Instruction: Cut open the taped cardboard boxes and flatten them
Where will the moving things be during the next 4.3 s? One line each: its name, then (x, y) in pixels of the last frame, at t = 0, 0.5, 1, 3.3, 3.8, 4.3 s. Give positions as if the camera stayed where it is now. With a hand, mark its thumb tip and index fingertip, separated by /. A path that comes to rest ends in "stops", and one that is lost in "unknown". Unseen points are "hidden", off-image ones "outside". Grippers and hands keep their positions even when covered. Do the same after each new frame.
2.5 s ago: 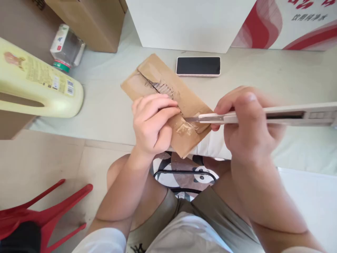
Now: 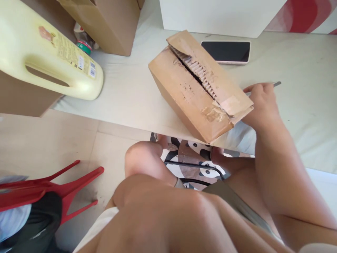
small brown cardboard box: (199, 88) (199, 88) (199, 88) (199, 69) (196, 83) (182, 75)

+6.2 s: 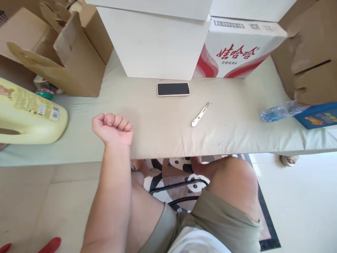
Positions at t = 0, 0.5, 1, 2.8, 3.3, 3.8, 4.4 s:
small brown cardboard box: hidden (299, 40) (280, 49) (259, 72) stops
small brown cardboard box: (63, 56) (63, 56) (63, 56) (154, 124) (174, 113) (172, 120) (172, 121)
left hand: (104, 113)/(106, 128) (118, 112)/(118, 125) (113, 112)/(113, 124) (89, 106)/(116, 112) (95, 107)/(128, 114) (84, 125)/(134, 123) (135, 120)/(138, 113)

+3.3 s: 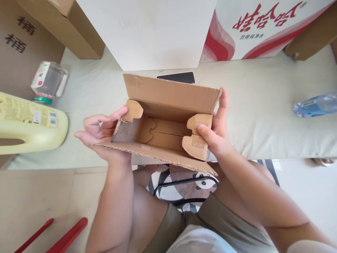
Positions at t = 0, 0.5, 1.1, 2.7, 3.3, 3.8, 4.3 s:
small brown cardboard box: (166, 123) (163, 134) (167, 130) (155, 120) (152, 124) stops
left hand: (57, 125)/(113, 124) (44, 152)/(124, 132) (126, 127)/(128, 118) (123, 114)/(125, 110) (124, 117)/(110, 101) (126, 112)/(109, 100) (125, 112)/(122, 105)
right hand: (197, 123)/(214, 87) (201, 122)/(193, 114) (213, 121)/(192, 114) (189, 133)/(177, 119) (203, 119)/(204, 116) (217, 127)/(204, 119) unknown

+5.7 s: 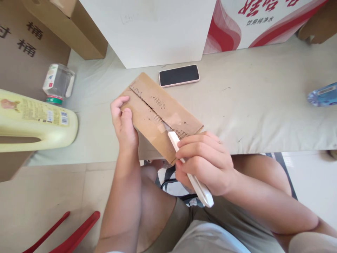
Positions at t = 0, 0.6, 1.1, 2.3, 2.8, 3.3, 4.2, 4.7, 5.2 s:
white utility knife: (189, 166) (212, 173) hidden (224, 93) stops
small brown cardboard box: (159, 117) (160, 117) (160, 117) (160, 117) (163, 113) (166, 108) (170, 102) (169, 120) (154, 98)
right hand: (179, 156)/(187, 173) (200, 161)/(203, 180) unknown

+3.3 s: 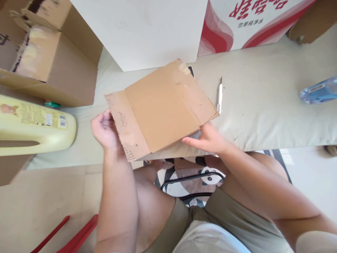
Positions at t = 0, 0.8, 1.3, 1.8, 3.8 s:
small brown cardboard box: (161, 109) (164, 103) (158, 121) (150, 100) outside
left hand: (104, 111)/(119, 115) (108, 110)/(129, 115) unknown
right hand: (180, 140)/(180, 119) (205, 109)/(199, 120) (220, 110)/(212, 114) (219, 94)/(216, 95) outside

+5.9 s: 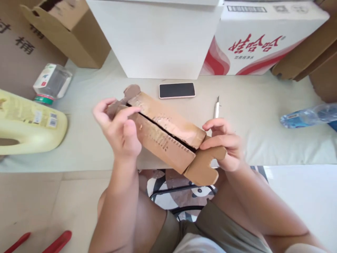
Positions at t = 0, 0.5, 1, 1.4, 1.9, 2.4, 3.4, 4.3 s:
small brown cardboard box: (166, 135) (168, 134) (165, 121) (162, 129) (158, 126) (159, 93) (152, 132) (158, 138)
left hand: (128, 123)/(140, 110) (109, 133)/(106, 129) (117, 132)/(108, 116) (139, 124)/(130, 109) (118, 119)/(124, 109) (119, 108)/(140, 116) (99, 115)/(109, 102) (126, 120)/(121, 110)
right hand: (209, 149)/(200, 150) (212, 156)/(199, 140) (201, 136)/(207, 109) (203, 137)/(192, 132) (213, 123)/(203, 111) (186, 152)/(181, 124) (188, 152)/(178, 133) (188, 149)/(177, 133)

